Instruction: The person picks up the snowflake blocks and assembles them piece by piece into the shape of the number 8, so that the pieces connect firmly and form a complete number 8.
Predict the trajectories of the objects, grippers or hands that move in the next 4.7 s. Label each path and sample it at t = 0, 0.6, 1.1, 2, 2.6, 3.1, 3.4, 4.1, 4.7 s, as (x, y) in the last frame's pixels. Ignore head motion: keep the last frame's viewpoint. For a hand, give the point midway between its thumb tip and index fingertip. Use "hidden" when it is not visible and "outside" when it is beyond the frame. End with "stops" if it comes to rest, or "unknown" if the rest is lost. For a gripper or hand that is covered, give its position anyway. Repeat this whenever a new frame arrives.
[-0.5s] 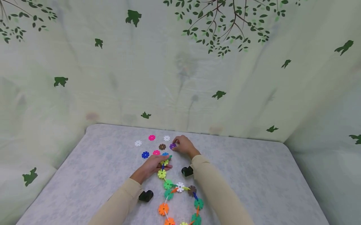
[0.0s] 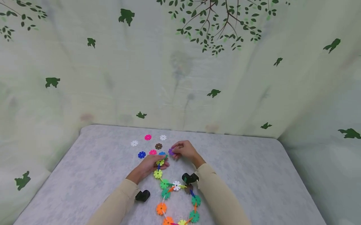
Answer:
purple snowflake block: (171, 151) (169, 155) (167, 156) (165, 158) stops
light blue snowflake block: (162, 153) (162, 153) (162, 153) (162, 153) (174, 154) (171, 157) (169, 157) stops
right hand: (167, 149) (164, 152) (163, 153) (158, 154) (171, 154) (168, 158) (166, 158) stops

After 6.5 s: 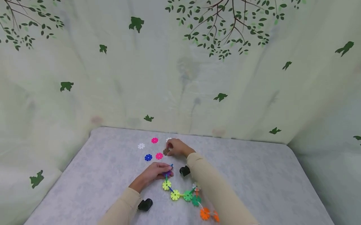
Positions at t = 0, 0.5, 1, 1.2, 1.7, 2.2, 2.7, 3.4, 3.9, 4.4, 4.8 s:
purple snowflake block: (168, 174) (168, 174) (168, 174) (168, 174) (168, 173) (168, 174) (165, 178) stops
light blue snowflake block: (171, 167) (172, 168) (171, 167) (171, 167) (171, 167) (171, 167) (168, 171) stops
brown snowflake block: (166, 152) (177, 154) (176, 161) (175, 162) (173, 163) (172, 163) (171, 166) stops
white snowflake block: (168, 139) (168, 139) (168, 139) (168, 139) (168, 139) (168, 139) (168, 139) (169, 141) (173, 156) (177, 164) (176, 164)
right hand: (162, 152) (173, 152) (172, 158) (171, 159) (168, 159) (167, 160) (165, 164) (164, 142) (169, 156) (173, 165) (171, 165)

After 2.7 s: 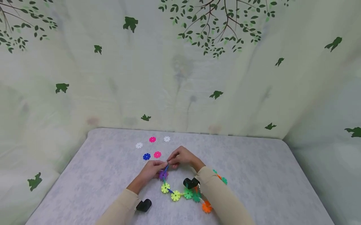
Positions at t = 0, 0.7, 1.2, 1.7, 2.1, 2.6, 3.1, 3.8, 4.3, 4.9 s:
multicolored snowflake block assembly: (191, 193) (191, 193) (192, 193) (192, 189) (192, 188) (192, 187) (194, 186) (200, 183) (198, 187) (200, 186)
purple snowflake block: (164, 176) (161, 178) (161, 177) (162, 176) (162, 176) (162, 177) (161, 179) (168, 188) stops
light blue snowflake block: (166, 169) (164, 172) (164, 170) (164, 170) (165, 170) (165, 171) (165, 172) (167, 180) stops
brown snowflake block: (169, 164) (166, 166) (167, 165) (167, 164) (167, 165) (168, 166) (168, 168) (168, 176) stops
white snowflake block: (167, 139) (166, 140) (171, 154) (175, 161) (174, 162) (171, 164) (171, 165) (169, 171) stops
pink snowflake block: (157, 154) (157, 154) (157, 154) (157, 154) (157, 154) (157, 154) (157, 154) (157, 154) (158, 155) (174, 155)
left hand: (163, 166) (160, 167) (161, 166) (161, 166) (161, 166) (161, 166) (163, 167) (163, 172) (167, 172) (168, 172)
right hand: (163, 162) (161, 141) (166, 154) (171, 163) (169, 163) (167, 164) (168, 164) (165, 149) (153, 156) (168, 153)

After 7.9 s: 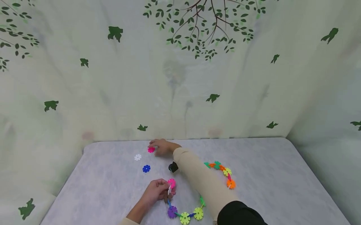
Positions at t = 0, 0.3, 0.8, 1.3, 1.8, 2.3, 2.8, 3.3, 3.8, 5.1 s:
multicolored snowflake block assembly: (202, 199) (201, 199) (201, 205) (205, 195) (205, 191) (205, 193) (203, 194) (203, 189) (204, 194) (203, 195)
purple snowflake block: (173, 212) (172, 212) (172, 211) (173, 210) (175, 211) (176, 211) (174, 212) (175, 215) (175, 220) (175, 221)
light blue snowflake block: (170, 204) (169, 203) (169, 203) (170, 202) (171, 204) (172, 204) (170, 205) (171, 208) (170, 214) (170, 215)
brown snowflake block: (168, 198) (168, 197) (168, 197) (168, 196) (169, 198) (169, 199) (167, 200) (168, 201) (166, 208) (167, 209)
white snowflake block: (170, 190) (169, 190) (170, 189) (169, 188) (169, 190) (170, 191) (169, 191) (170, 193) (167, 200) (166, 200)
pink snowflake block: (171, 184) (172, 183) (172, 184) (171, 182) (170, 184) (171, 185) (171, 185) (172, 187) (168, 193) (167, 195)
magenta snowflake block: (151, 149) (152, 151) (157, 152) (170, 163) (178, 176) (176, 180) (174, 182) (174, 184) (170, 187) (170, 187)
dark blue snowflake block: (146, 169) (146, 169) (146, 169) (146, 169) (146, 169) (146, 169) (146, 169) (146, 169) (146, 169) (167, 169)
right hand: (147, 151) (148, 153) (151, 154) (165, 163) (174, 177) (172, 180) (169, 181) (170, 181) (169, 175) (160, 167)

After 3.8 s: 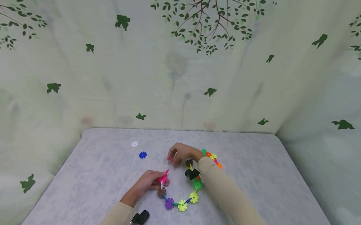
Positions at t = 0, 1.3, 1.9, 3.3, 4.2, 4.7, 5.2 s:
multicolored snowflake block assembly: (197, 181) (196, 182) (196, 181) (196, 183) (198, 177) (197, 169) (196, 169)
purple snowflake block: (169, 203) (169, 204) (170, 203) (171, 206) (180, 212) stops
light blue snowflake block: (165, 198) (165, 198) (165, 198) (166, 200) (174, 208) stops
brown snowflake block: (161, 193) (162, 193) (162, 193) (163, 194) (169, 203) stops
white snowflake block: (162, 185) (162, 185) (162, 186) (162, 187) (166, 196) stops
pink snowflake block: (163, 179) (162, 180) (163, 180) (163, 181) (165, 189) stops
magenta snowflake block: (166, 173) (166, 173) (166, 174) (166, 176) (166, 183) stops
dark blue snowflake block: (143, 155) (164, 156) (171, 165) (168, 170) (168, 176) stops
right hand: (165, 162) (157, 156) (166, 163) (163, 167) (159, 150) (132, 145) (136, 146)

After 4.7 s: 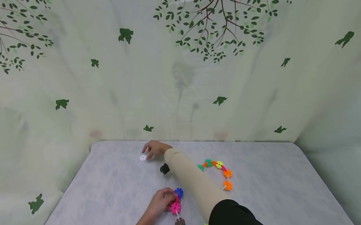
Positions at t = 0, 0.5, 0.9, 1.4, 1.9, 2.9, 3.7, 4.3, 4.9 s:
multicolored snowflake block assembly: (209, 182) (208, 183) (206, 187) (211, 190) (213, 199) (213, 199) (214, 200) (211, 193) (211, 193)
brown snowflake block: (180, 222) (181, 222) (180, 223) (181, 221) (182, 220) (180, 220) (181, 221) (180, 220) (180, 214)
white snowflake block: (178, 216) (178, 215) (178, 215) (178, 213) (179, 212) (178, 211) (177, 213) (178, 211) (179, 206)
pink snowflake block: (175, 208) (176, 207) (176, 207) (176, 205) (176, 205) (176, 204) (175, 206) (176, 204) (179, 199)
magenta snowflake block: (177, 200) (177, 199) (178, 199) (178, 197) (178, 197) (177, 196) (177, 197) (178, 196) (183, 192)
dark blue snowflake block: (179, 193) (179, 193) (179, 193) (179, 191) (180, 190) (179, 190) (179, 190) (181, 190) (187, 187)
white snowflake block: (143, 157) (149, 156) (159, 159) (182, 171) (187, 184) (185, 184) (182, 187) (185, 186) (193, 184)
left hand: (172, 195) (173, 195) (173, 194) (173, 192) (173, 192) (172, 191) (172, 190) (175, 188) (182, 185)
right hand: (140, 157) (144, 158) (153, 158) (177, 169) (184, 184) (182, 184) (178, 185) (189, 178) (199, 187)

